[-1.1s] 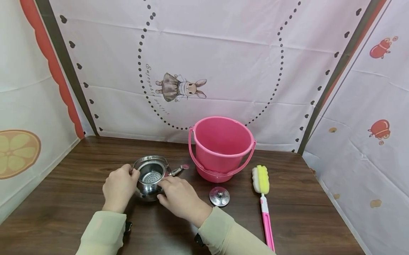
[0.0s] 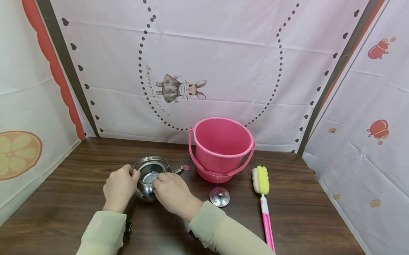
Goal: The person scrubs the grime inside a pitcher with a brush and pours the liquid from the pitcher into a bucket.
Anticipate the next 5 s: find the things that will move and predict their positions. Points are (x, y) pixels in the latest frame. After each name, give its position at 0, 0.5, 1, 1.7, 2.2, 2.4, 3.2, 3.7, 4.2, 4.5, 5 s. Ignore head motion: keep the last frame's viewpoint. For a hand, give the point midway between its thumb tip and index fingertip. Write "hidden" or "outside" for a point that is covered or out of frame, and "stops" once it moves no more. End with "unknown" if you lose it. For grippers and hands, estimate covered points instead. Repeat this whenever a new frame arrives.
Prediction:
right hand: (148, 186) (145, 183) (145, 183) (143, 180) (143, 179) (143, 179) (144, 174) (147, 172) stops

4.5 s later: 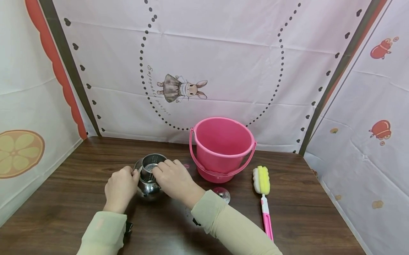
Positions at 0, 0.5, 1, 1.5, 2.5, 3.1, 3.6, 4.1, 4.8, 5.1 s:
round metal tea strainer: (153, 166) (154, 167) (156, 169) (158, 171) (165, 175) (169, 176) (172, 178) (174, 180) (178, 183) (179, 184)
right hand: (149, 171) (150, 172) (153, 175) (155, 179) (161, 186) (164, 185) (167, 187) (170, 190) (173, 193) (174, 194)

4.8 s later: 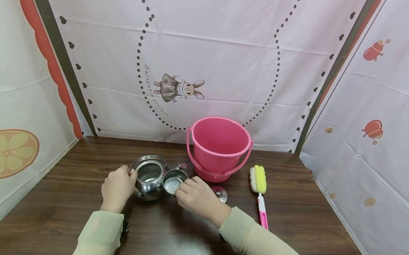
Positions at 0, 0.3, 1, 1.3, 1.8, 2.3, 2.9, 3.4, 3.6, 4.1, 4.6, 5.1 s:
round metal tea strainer: (175, 183) (177, 184) (179, 186) (181, 187) (184, 188) (186, 189) (188, 191) (190, 193) stops
right hand: (170, 192) (172, 193) (174, 196) (176, 197) (179, 197) (181, 198) (184, 199) stops

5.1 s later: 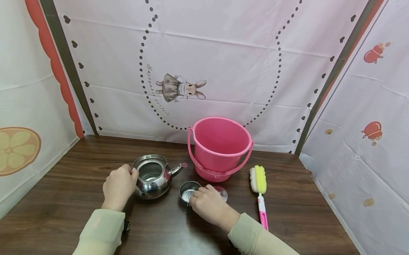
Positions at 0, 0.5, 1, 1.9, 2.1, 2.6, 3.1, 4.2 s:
right hand: (185, 201) (181, 200) (186, 201) (199, 200) (204, 198) (214, 195) (227, 193) (249, 205)

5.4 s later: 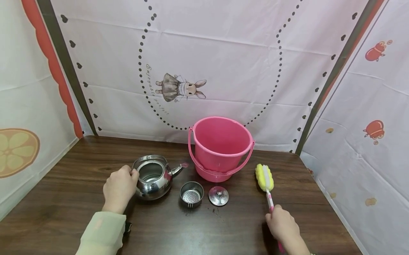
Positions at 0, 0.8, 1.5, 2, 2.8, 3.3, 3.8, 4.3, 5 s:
yellow sponge brush with pink handle: (270, 200) (271, 185) (272, 182) (271, 180) (271, 179) (267, 179) (264, 178) (262, 178) (259, 178)
right hand: (263, 216) (268, 200) (268, 197) (267, 196) (265, 196) (264, 196) (262, 195) (261, 196) (259, 196)

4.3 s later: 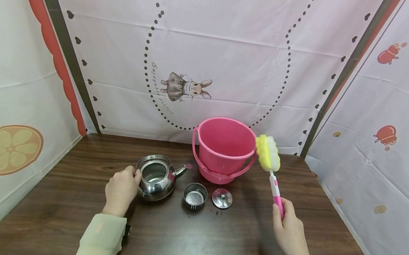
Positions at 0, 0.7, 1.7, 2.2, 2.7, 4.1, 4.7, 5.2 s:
yellow sponge brush with pink handle: (274, 185) (272, 185) (263, 184) (260, 184) (254, 181) (227, 177) (208, 177) (198, 181)
right hand: (267, 200) (264, 200) (255, 200) (253, 199) (248, 198) (223, 194) (211, 193) (203, 192)

